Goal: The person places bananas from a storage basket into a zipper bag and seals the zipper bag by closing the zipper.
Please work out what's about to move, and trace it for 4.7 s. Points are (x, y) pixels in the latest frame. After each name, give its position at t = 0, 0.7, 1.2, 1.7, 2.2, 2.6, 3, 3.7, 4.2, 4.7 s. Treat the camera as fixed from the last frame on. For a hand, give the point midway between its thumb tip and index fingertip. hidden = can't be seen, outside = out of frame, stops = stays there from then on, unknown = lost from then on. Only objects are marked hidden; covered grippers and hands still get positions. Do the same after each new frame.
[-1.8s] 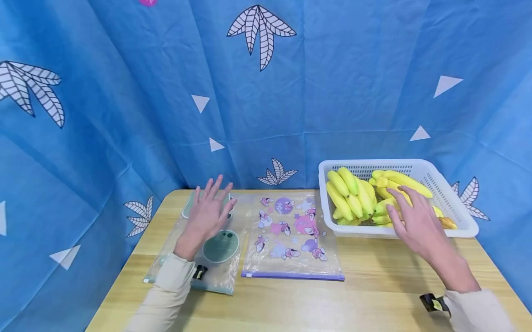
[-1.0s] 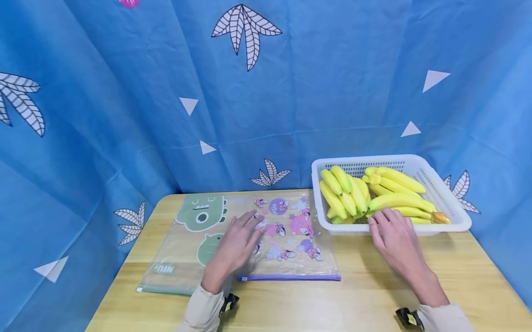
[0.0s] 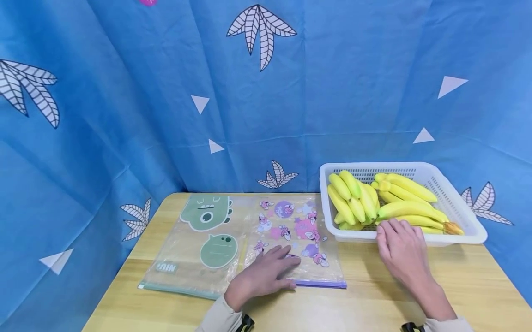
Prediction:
clear zipper bag with purple zip and pink cartoons: (292, 240) (291, 237) (288, 237) (284, 231) (275, 224) (263, 219) (247, 200) (276, 210) (273, 211) (279, 211)
left hand: (295, 274) (286, 261) (282, 253) (271, 231) (244, 212) (225, 203) (217, 199) (247, 207) (243, 206) (248, 211)
right hand: (378, 233) (379, 233) (379, 233) (379, 233) (379, 234) (367, 232) (364, 230) (302, 235) (312, 235) (317, 227)

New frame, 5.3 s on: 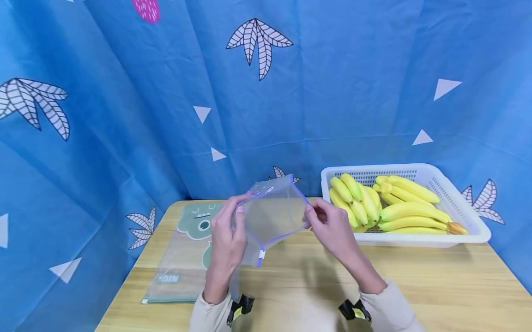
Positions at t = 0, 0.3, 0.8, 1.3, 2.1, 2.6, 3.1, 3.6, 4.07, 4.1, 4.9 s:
clear zipper bag with purple zip and pink cartoons: (274, 216) (271, 209) (275, 206) (267, 207) (256, 205) stops
left hand: (242, 202) (243, 194) (247, 189) (239, 190) (230, 190) stops
right hand: (302, 212) (299, 208) (333, 202) (359, 189) (359, 204) (381, 188) (367, 200) (357, 208) (366, 212) (366, 213) (376, 204)

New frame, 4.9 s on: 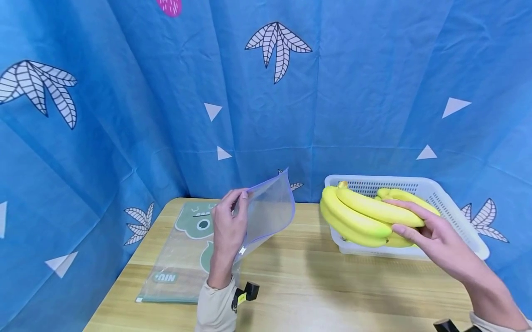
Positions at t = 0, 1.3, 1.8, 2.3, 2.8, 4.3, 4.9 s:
clear zipper bag with purple zip and pink cartoons: (268, 209) (269, 226) (269, 226) (269, 228) (272, 226) (278, 228) (263, 217)
yellow banana bunch: (367, 216) (313, 215) (311, 212) (298, 231) (293, 226) (275, 232) (260, 226)
left hand: (245, 193) (260, 200) (261, 203) (265, 201) (266, 203) (257, 194) (242, 169)
right hand: (388, 215) (332, 202) (327, 202) (306, 218) (300, 220) (326, 220) (382, 214)

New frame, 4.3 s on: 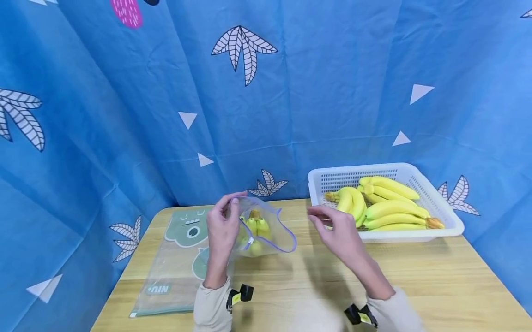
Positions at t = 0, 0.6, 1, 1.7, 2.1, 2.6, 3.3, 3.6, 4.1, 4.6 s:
clear zipper bag with purple zip and pink cartoons: (260, 228) (242, 218) (236, 213) (239, 215) (240, 218) (244, 219) (242, 220) (243, 220) (251, 230) (253, 237)
yellow banana bunch: (256, 231) (239, 227) (232, 222) (235, 224) (237, 227) (240, 228) (239, 230) (239, 230) (246, 240) (246, 240)
yellow banana bunch with orange stem: (399, 215) (399, 215) (399, 215) (399, 215) (398, 213) (397, 216) (391, 217) (390, 215) (379, 203) (376, 206)
left hand: (237, 196) (217, 173) (209, 167) (213, 170) (216, 171) (221, 174) (222, 177) (221, 178) (233, 189) (240, 202)
right hand: (306, 215) (361, 203) (371, 211) (370, 213) (368, 212) (370, 213) (368, 216) (369, 208) (381, 189) (381, 198)

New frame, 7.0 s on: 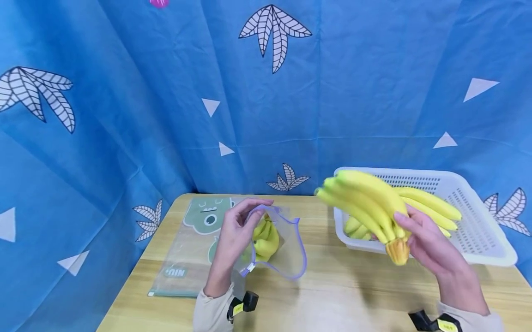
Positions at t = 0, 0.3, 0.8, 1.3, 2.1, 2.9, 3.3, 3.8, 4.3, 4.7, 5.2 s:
clear zipper bag with purple zip and pink cartoons: (270, 243) (271, 242) (273, 247) (267, 248) (262, 246) (259, 240) (260, 236) (257, 233) (254, 230) (253, 226) (256, 220)
yellow banana bunch: (264, 240) (267, 238) (267, 248) (259, 251) (258, 254) (255, 251) (255, 247) (253, 244) (250, 244) (254, 228) (259, 211)
yellow banana bunch with orange stem: (368, 208) (340, 232) (316, 233) (308, 246) (294, 238) (283, 228) (277, 224) (275, 218) (270, 219) (280, 220) (286, 225)
left hand: (262, 207) (263, 205) (269, 210) (266, 210) (264, 208) (256, 203) (254, 202) (251, 200) (248, 199) (265, 203) (263, 223)
right hand: (386, 213) (355, 228) (320, 230) (309, 241) (295, 239) (277, 225) (266, 222) (267, 216) (267, 215) (276, 217) (286, 225)

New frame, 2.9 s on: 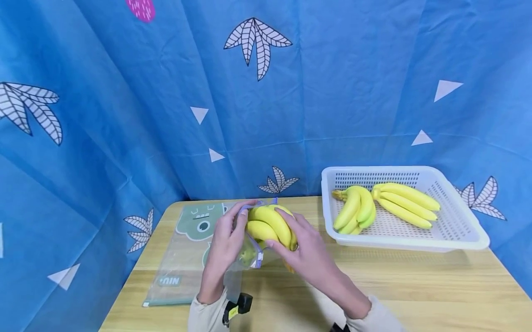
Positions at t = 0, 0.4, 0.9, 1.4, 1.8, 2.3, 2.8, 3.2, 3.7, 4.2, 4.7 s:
clear zipper bag with purple zip and pink cartoons: (252, 241) (252, 237) (249, 235) (246, 231) (245, 228) (248, 222) (256, 212) stops
yellow banana bunch: (248, 252) (248, 248) (246, 245) (243, 245) (247, 230) (251, 213) (248, 205) (247, 203) (250, 202) (248, 202) (247, 196)
yellow banana bunch with orange stem: (274, 228) (268, 224) (265, 218) (261, 220) (271, 220) (278, 226) (279, 221) (276, 218) (274, 212) (269, 214) (269, 206)
left hand: (247, 205) (245, 204) (242, 202) (239, 202) (255, 205) (254, 224) (242, 230) (241, 233) (245, 236) stops
right hand: (268, 225) (258, 223) (258, 217) (259, 216) (267, 218) (277, 225) (278, 223) (276, 223) (276, 217) (267, 219) (272, 222)

